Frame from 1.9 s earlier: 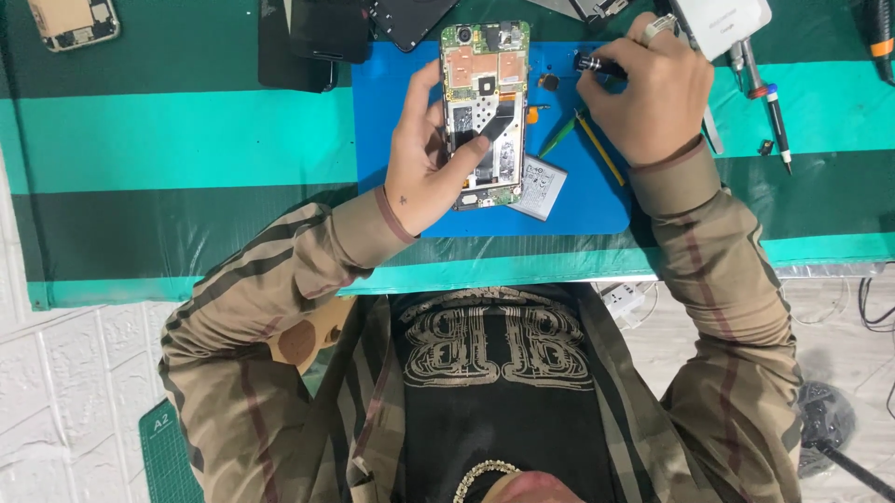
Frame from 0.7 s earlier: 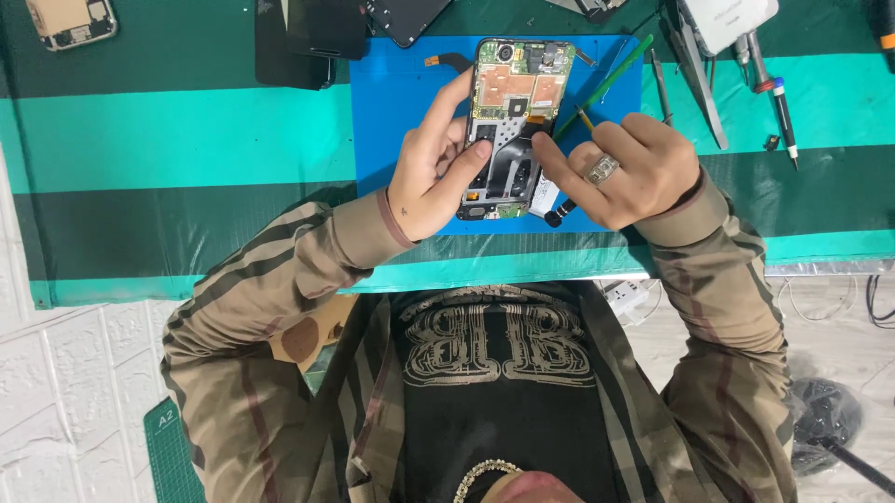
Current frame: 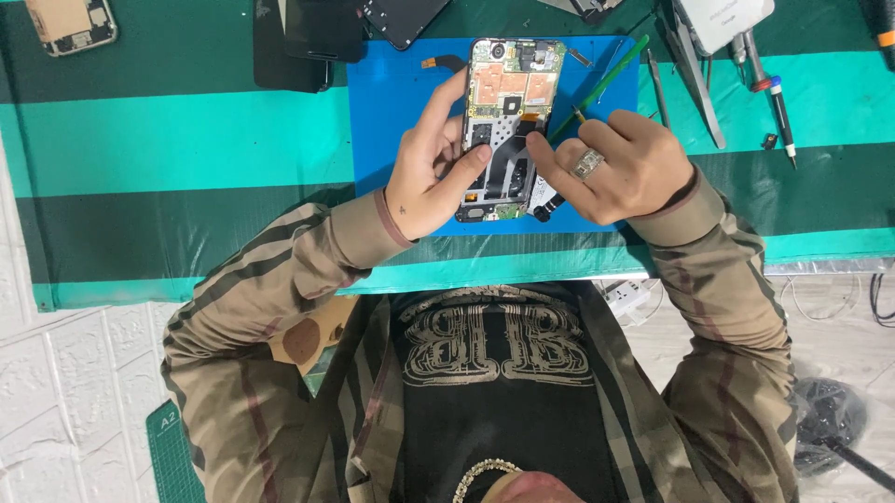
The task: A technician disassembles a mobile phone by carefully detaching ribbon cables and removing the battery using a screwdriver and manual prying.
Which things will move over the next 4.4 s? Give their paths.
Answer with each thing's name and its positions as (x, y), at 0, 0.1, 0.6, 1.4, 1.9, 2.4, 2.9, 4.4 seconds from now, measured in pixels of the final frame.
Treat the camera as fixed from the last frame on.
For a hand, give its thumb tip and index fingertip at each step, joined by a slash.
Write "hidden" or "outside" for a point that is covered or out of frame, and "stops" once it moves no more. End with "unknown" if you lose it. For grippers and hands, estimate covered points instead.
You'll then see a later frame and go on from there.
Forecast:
opened smartphone with exposed circuit board: (509, 129) (508, 129) (508, 140) (491, 139) (497, 139) (502, 140) (511, 137) (506, 131)
black precision screwdriver: (557, 201) (554, 204) (555, 210) (592, 177) (575, 171) (584, 175) (601, 155) (636, 112)
black ribbon cable with orange connectors: (508, 151) (507, 151) (509, 161) (489, 167) (494, 161) (505, 163) hidden (525, 158)
left hand: (489, 147)/(473, 73) (488, 147)/(474, 75) (498, 147)/(481, 80) (502, 149)/(472, 92) (491, 146)/(477, 93) (494, 165)/(482, 115) (505, 176)/(498, 137) (492, 149)/(470, 69)
right hand: (568, 144)/(527, 138) (566, 141)/(527, 141) (555, 163)/(529, 155) (549, 138)/(542, 130) (526, 132)/(529, 124) (528, 136)/(537, 128) (520, 137)/(539, 135) (550, 123)/(578, 139)

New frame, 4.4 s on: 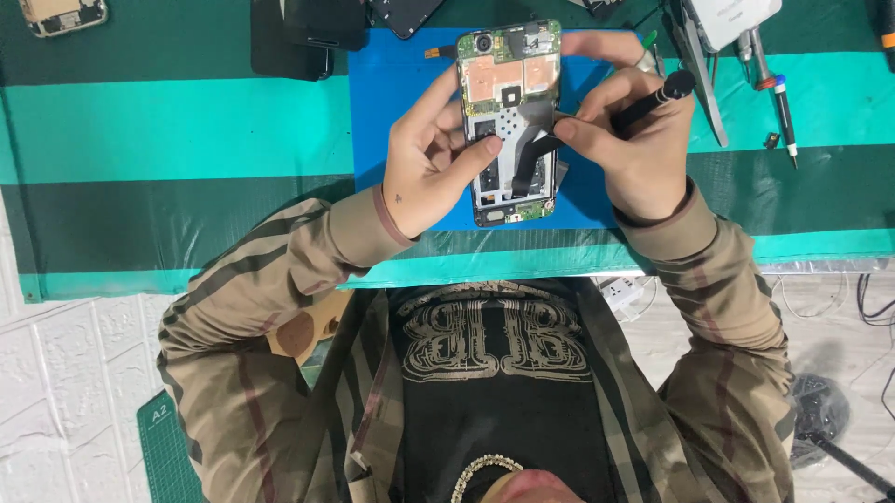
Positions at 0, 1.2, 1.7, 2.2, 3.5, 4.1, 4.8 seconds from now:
opened smartphone with exposed circuit board: (510, 123) (496, 97) (475, 65) (429, 32) (424, 38) (466, 46) (495, 75)
black precision screwdriver: (643, 106) (600, 132) (605, 119) (522, 186) (594, 132) (549, 163) (651, 47)
black ribbon cable with orange connectors: (533, 151) (491, 199) (491, 199) (480, 175) hidden hidden hidden
left hand: (496, 141)/(475, 59) (476, 110)/(461, 38) (447, 85)/(413, 8) (397, 43)/outside (388, 49)/outside (436, 81)/outside (475, 118)/(409, 19)
right hand: (555, 116)/(583, 133) (520, 140)/(520, 127) (576, 138)/(573, 110) (479, 194)/(507, 165) (540, 111)/(544, 110) (508, 146)/(526, 139) (632, 62)/(661, 29)

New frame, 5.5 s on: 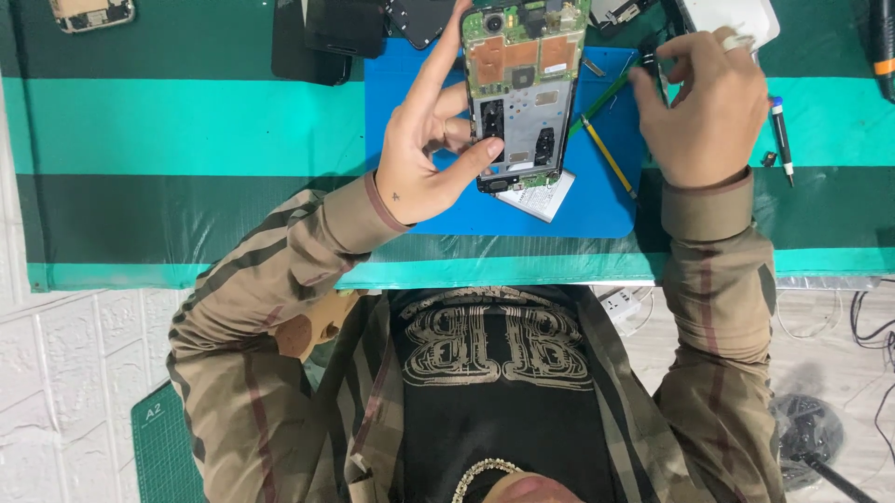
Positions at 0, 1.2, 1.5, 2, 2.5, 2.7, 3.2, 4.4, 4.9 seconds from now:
opened smartphone with exposed circuit board: (522, 95) (502, 70) (514, 77) (523, 82) (523, 81) (518, 85) (516, 81) (525, 89) (547, 120)
black precision screwdriver: (654, 73) hidden hidden (667, 60) stops
silver Samsung battery: (538, 196) (583, 115) (561, 124) (536, 129) (530, 123) (526, 119) (521, 110) (524, 128) (538, 156)
left hand: (500, 135)/(452, 38) (489, 116)/(438, 21) (491, 134)/(446, 42) (500, 144)/(460, 46) (503, 144)/(464, 46) (500, 140)/(458, 42) (491, 130)/(455, 30) (494, 143)/(462, 50) (517, 168)/(506, 88)
right hand: (632, 66)/(669, 57) (599, 121)/(608, 93) (575, 139)/(584, 103) (555, 138)/(565, 110) (546, 132)/(563, 105) (547, 124)/(562, 101) (574, 120)/(571, 88) (553, 137)/(571, 111) (575, 113)/(586, 106)

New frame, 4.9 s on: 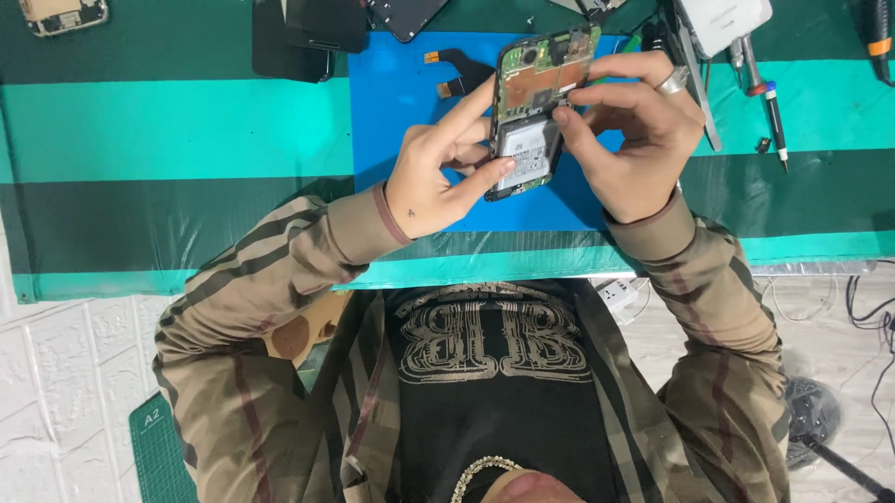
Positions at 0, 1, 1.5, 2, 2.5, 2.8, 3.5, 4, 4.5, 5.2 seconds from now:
opened smartphone with exposed circuit board: (536, 112) (530, 105) (527, 98) (532, 101) (530, 99) (526, 98) (518, 98) (523, 97) stops
silver Samsung battery: (524, 151) (526, 147) (522, 141) (525, 143) (527, 143) (526, 142) (563, 118) (586, 121) (585, 124) (572, 146)
left hand: (506, 162)/(492, 81) (500, 156)/(480, 62) (499, 154)/(473, 73) (500, 156)/(483, 84) (503, 153)/(482, 76) (496, 149)/(473, 55) (490, 141)/(463, 49) (493, 141)/(466, 50) (498, 144)/(472, 54) (499, 149)/(475, 61)
right hand: (564, 104)/(574, 97) (583, 101)/(572, 96) (567, 112)/(579, 93) (573, 105)/(574, 102) (579, 106)/(575, 110) (578, 104)/(576, 101) (627, 86)/(623, 81) (649, 83)/(646, 79) (649, 85)/(648, 87) (615, 120)/(626, 116)

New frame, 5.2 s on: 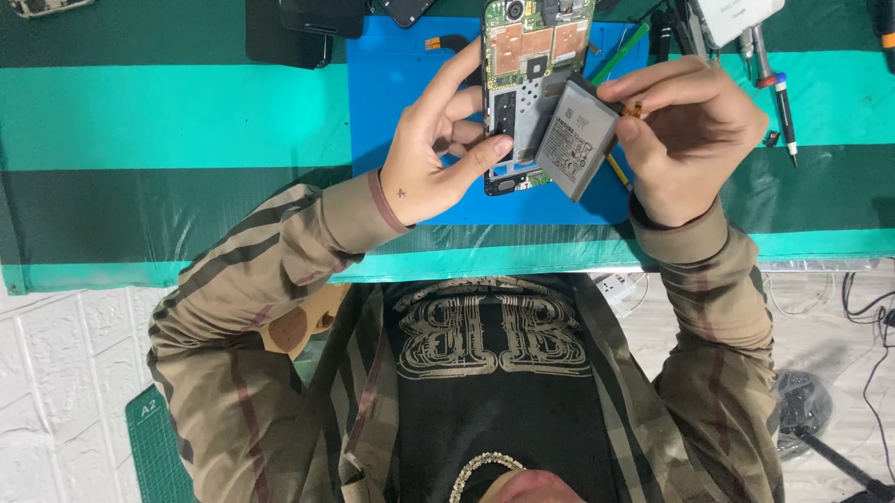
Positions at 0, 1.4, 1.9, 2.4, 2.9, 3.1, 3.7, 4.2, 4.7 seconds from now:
opened smartphone with exposed circuit board: (531, 87) (545, 114) (538, 116) (545, 115) (518, 76) (518, 73) (521, 76) (512, 78) (526, 67)
silver Samsung battery: (578, 138) (534, 155) (529, 166) (532, 159) (520, 120) (518, 119) (521, 113) (511, 114) (525, 102)
left hand: (502, 141)/(478, 48) (510, 143)/(509, 60) (503, 133)/(505, 52) (528, 170)/(507, 55) (497, 134)/(456, 16) (493, 134)/(454, 24) (507, 129)/(482, 21) (500, 130)/(471, 22) (491, 119)/(473, 28)
right hand: (623, 112)/(635, 108) (545, 137)/(569, 102) (545, 149)/(572, 128) (528, 133)/(547, 126) (523, 168)/(563, 61) (522, 163)/(554, 68) (539, 131)/(558, 59) (528, 131)/(545, 65) (555, 110)/(562, 47)

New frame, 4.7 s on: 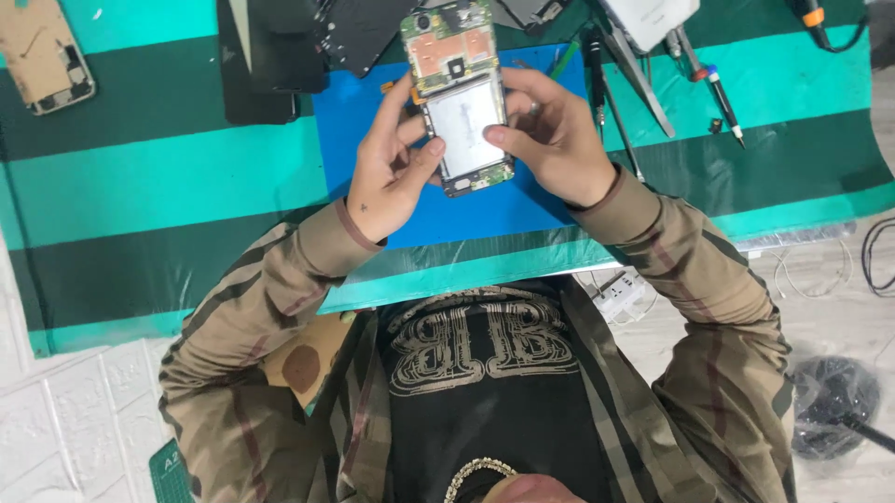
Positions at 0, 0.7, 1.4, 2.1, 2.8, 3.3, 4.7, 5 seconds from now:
opened smartphone with exposed circuit board: (460, 98) (466, 98) (457, 100) (404, 90) (430, 105) (456, 119) (451, 120) (460, 131)
silver Samsung battery: (466, 127) (471, 130) (465, 134) (651, 28) (591, 45) (553, 79) (536, 157) (516, 168)
left hand: (437, 146)/(409, 72) (453, 143)/(431, 76) (454, 162)/(425, 95) (407, 131)/(359, 77) (430, 142)/(391, 79) (447, 163)/(411, 93) (444, 163)/(417, 96) (446, 176)/(422, 104)
right hand: (494, 130)/(488, 76) (491, 128)/(511, 79) (454, 163)/(480, 94) (646, 22)/outside (576, 51)/(574, 12) (540, 74)/(537, 69) (524, 165)/(535, 151) (505, 149)/(493, 170)

